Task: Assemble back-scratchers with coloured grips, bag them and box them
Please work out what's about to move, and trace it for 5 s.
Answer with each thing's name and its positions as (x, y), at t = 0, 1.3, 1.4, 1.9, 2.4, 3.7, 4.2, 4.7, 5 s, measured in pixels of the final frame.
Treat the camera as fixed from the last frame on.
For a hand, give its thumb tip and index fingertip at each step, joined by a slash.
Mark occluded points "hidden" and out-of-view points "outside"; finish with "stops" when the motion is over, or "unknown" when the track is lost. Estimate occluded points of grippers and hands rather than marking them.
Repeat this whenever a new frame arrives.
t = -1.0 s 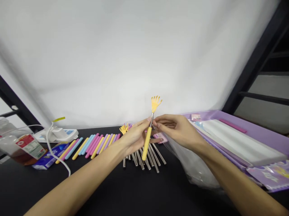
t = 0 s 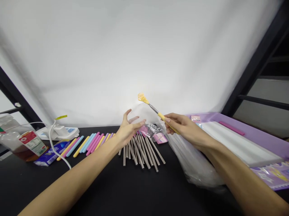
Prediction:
yellow back-scratcher with yellow grip: (158, 113) (174, 132) (174, 133) (175, 129) (174, 125) (169, 129) (169, 128) (155, 126) (146, 124)
long clear plastic bag: (145, 120) (135, 119) (135, 119) (133, 119) (133, 119) (135, 123) (136, 122) (131, 117) (131, 114)
left hand: (145, 123)/(132, 109) (145, 123)/(133, 107) (144, 122)/(132, 106) (143, 120)/(133, 109) (143, 120)/(133, 107) (144, 119)/(134, 108) (145, 121)/(135, 109) (151, 122)/(142, 112) (147, 122)/(141, 112)
right hand: (163, 119)/(161, 122) (178, 134)/(180, 136) (179, 134)/(180, 137) (179, 128)/(193, 136) (178, 122)/(186, 132) (173, 125)/(177, 137) (174, 124)/(176, 136) (165, 131)/(166, 130) (167, 137)/(164, 132)

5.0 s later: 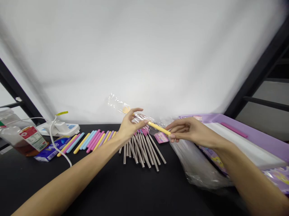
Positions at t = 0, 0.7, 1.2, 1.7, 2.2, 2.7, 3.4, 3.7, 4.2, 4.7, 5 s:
yellow back-scratcher with yellow grip: (148, 123) (139, 118) (147, 126) (149, 141) (153, 164) (157, 170) (157, 173) (157, 175) (157, 179) stops
long clear plastic bag: (133, 112) (143, 120) (147, 122) (153, 141) (159, 166) (163, 170) (162, 172) (162, 174) (161, 177) stops
small pink label card: (161, 137) (161, 137) (161, 137) (161, 137) (161, 137) (162, 137) (161, 137) (162, 134) (157, 123) stops
left hand: (149, 121)/(143, 110) (152, 119)/(146, 117) (152, 121)/(152, 114) (139, 109)/(138, 107) (150, 126)/(144, 109) (153, 132)/(152, 122) (152, 135)/(152, 115) (153, 137)/(151, 116) (156, 139)/(155, 117) (158, 142)/(157, 117) (158, 142)/(153, 114)
right hand: (170, 137)/(166, 132) (162, 137)/(161, 136) (158, 141)/(157, 133) (162, 165)/(167, 160) (163, 137)/(158, 128) (163, 142)/(154, 132) (162, 141)/(156, 132) (163, 138)/(158, 128) (161, 124)/(159, 120) (160, 124)/(155, 120) (160, 123)/(156, 119)

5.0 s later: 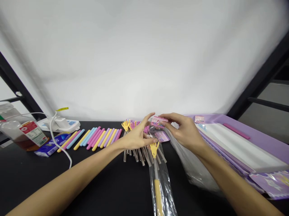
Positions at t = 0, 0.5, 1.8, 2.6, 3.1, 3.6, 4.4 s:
yellow back-scratcher with yellow grip: (157, 180) (152, 180) (149, 176) (157, 170) (186, 131) (216, 140) hidden
long clear plastic bag: (161, 177) (157, 177) (152, 175) (160, 170) (186, 130) (217, 139) hidden
small pink label card: (159, 122) (160, 123) (156, 129) (154, 120) (152, 98) (198, 117) hidden
left hand: (159, 141)/(155, 112) (161, 141)/(161, 122) (161, 138)/(163, 133) (159, 128)/(159, 120) (160, 101)/(153, 99) (208, 134)/(207, 131) (152, 127)/(150, 132)
right hand: (162, 121)/(158, 117) (164, 122)/(160, 119) (157, 125)/(157, 124) (160, 123)/(171, 127) (179, 126)/(181, 123) (214, 136)/(214, 133) (159, 113)/(159, 114)

